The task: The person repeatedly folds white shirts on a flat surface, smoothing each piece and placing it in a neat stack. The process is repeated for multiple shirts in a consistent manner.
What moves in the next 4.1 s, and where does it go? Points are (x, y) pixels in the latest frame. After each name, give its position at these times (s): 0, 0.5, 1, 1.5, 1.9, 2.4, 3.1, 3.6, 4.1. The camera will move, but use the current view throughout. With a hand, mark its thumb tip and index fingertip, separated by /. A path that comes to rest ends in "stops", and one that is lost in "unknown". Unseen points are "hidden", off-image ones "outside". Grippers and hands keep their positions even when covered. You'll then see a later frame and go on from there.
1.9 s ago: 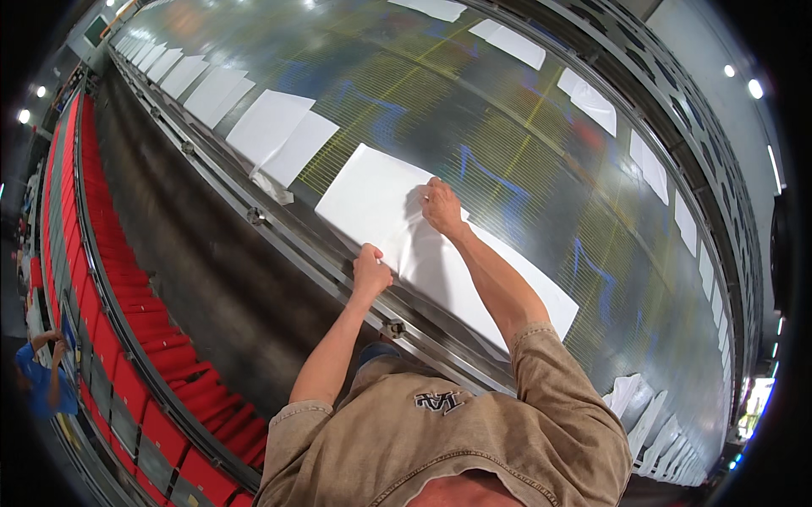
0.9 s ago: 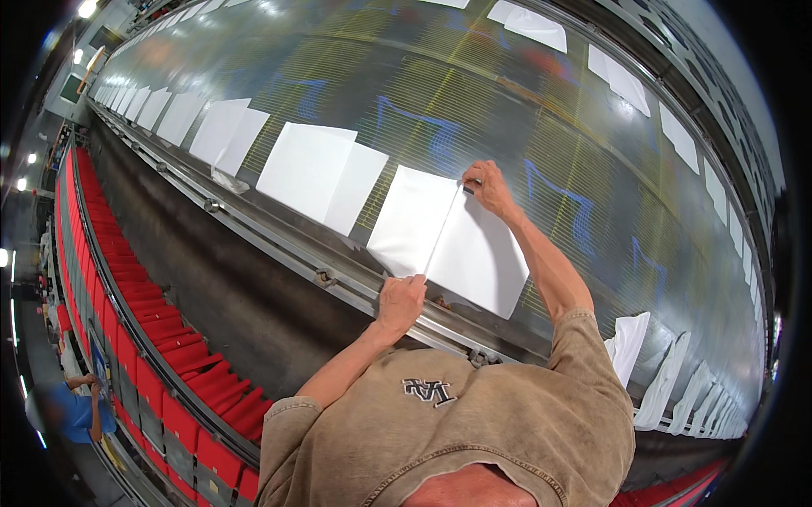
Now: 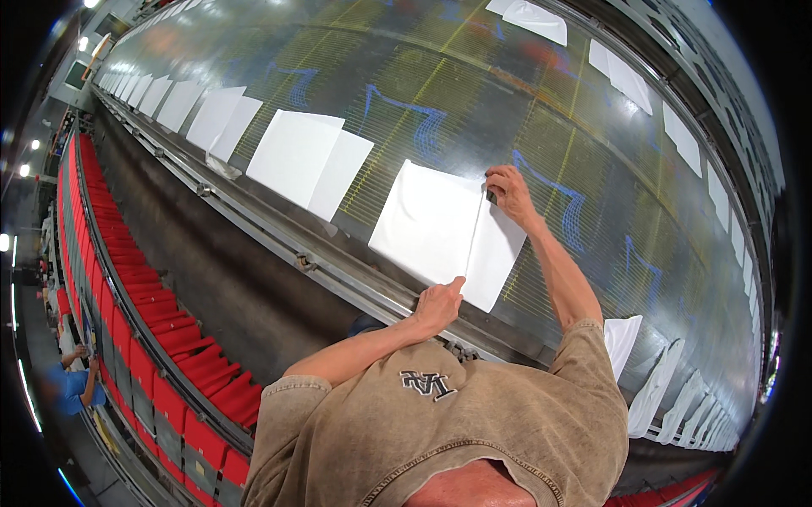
white shirt: (447, 234) (448, 235) (453, 238) (445, 229) (443, 231) (441, 228) (450, 231) (475, 248) (511, 259)
white shirt: (619, 345) (619, 345) (619, 345) (619, 345) (619, 345) (619, 345) (619, 345) (619, 345) (609, 371)
left hand: (461, 297)/(461, 280) (463, 308)/(465, 279) (434, 270)/(433, 241) (413, 186)/(399, 158) (391, 219)/(384, 214) (413, 198)/(410, 169) (437, 200)/(433, 166) (438, 227)/(433, 198) (565, 356)/(573, 348)
right hand: (490, 186)/(489, 184) (487, 167)/(489, 151) (437, 201)/(461, 172) (435, 230)/(463, 202) (438, 229)/(466, 201) (438, 229)/(465, 202) (435, 226)/(470, 201) (552, 334)/(566, 322) (582, 374)/(583, 371)

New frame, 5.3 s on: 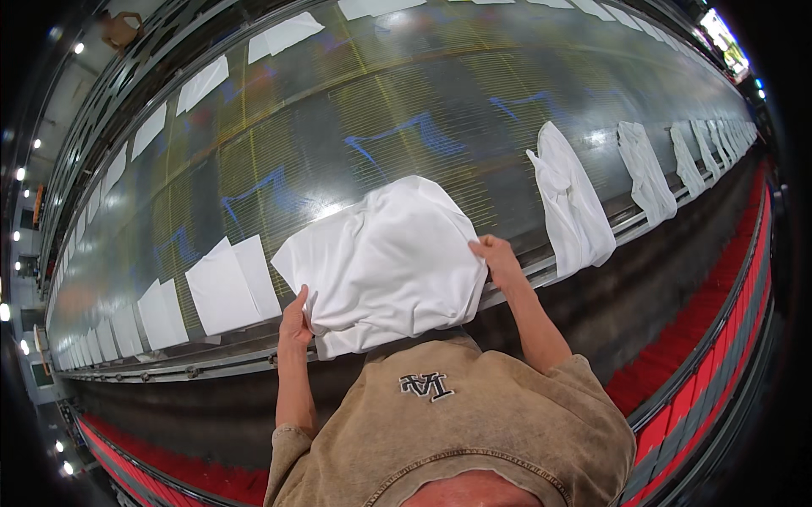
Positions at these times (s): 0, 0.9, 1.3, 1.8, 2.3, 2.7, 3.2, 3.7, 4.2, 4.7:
white shirt: (387, 266) (354, 282) (348, 247) (350, 262) stops
left hand: (303, 285)/(316, 286) (244, 265)/(254, 257) (246, 260)/(247, 252) (249, 285)/(248, 280) (248, 293)/(248, 288) (250, 295)/(250, 289) (252, 297)/(250, 291) stops
right hand: (472, 241)/(472, 246) (474, 217)/(472, 223) (442, 210)/(440, 216) (432, 249)/(435, 254) (431, 254)/(436, 259) stops

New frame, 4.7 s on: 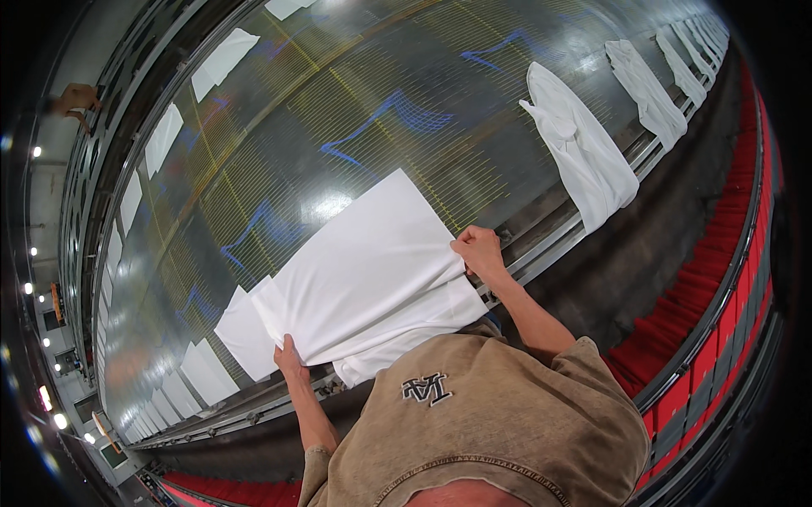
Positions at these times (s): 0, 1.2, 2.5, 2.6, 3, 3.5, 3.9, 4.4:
white shirt: (370, 275) (367, 277) (364, 279) (364, 280) (366, 274) (360, 292) (345, 273) (344, 268)
left hand: (287, 334)/(285, 328) (426, 229)/(405, 197) (425, 294)/(423, 276) (403, 327)/(399, 319) (379, 364)/(376, 360) (321, 361)/(319, 357) (314, 340)/(306, 341) (321, 331)/(312, 334)
right hand: (455, 244)/(460, 249) (454, 247)/(466, 249) (495, 326)/(494, 324) (498, 322)/(496, 314) (470, 316)/(467, 309) (447, 295)/(455, 276) (406, 296)/(407, 282) (269, 288)/(260, 289)

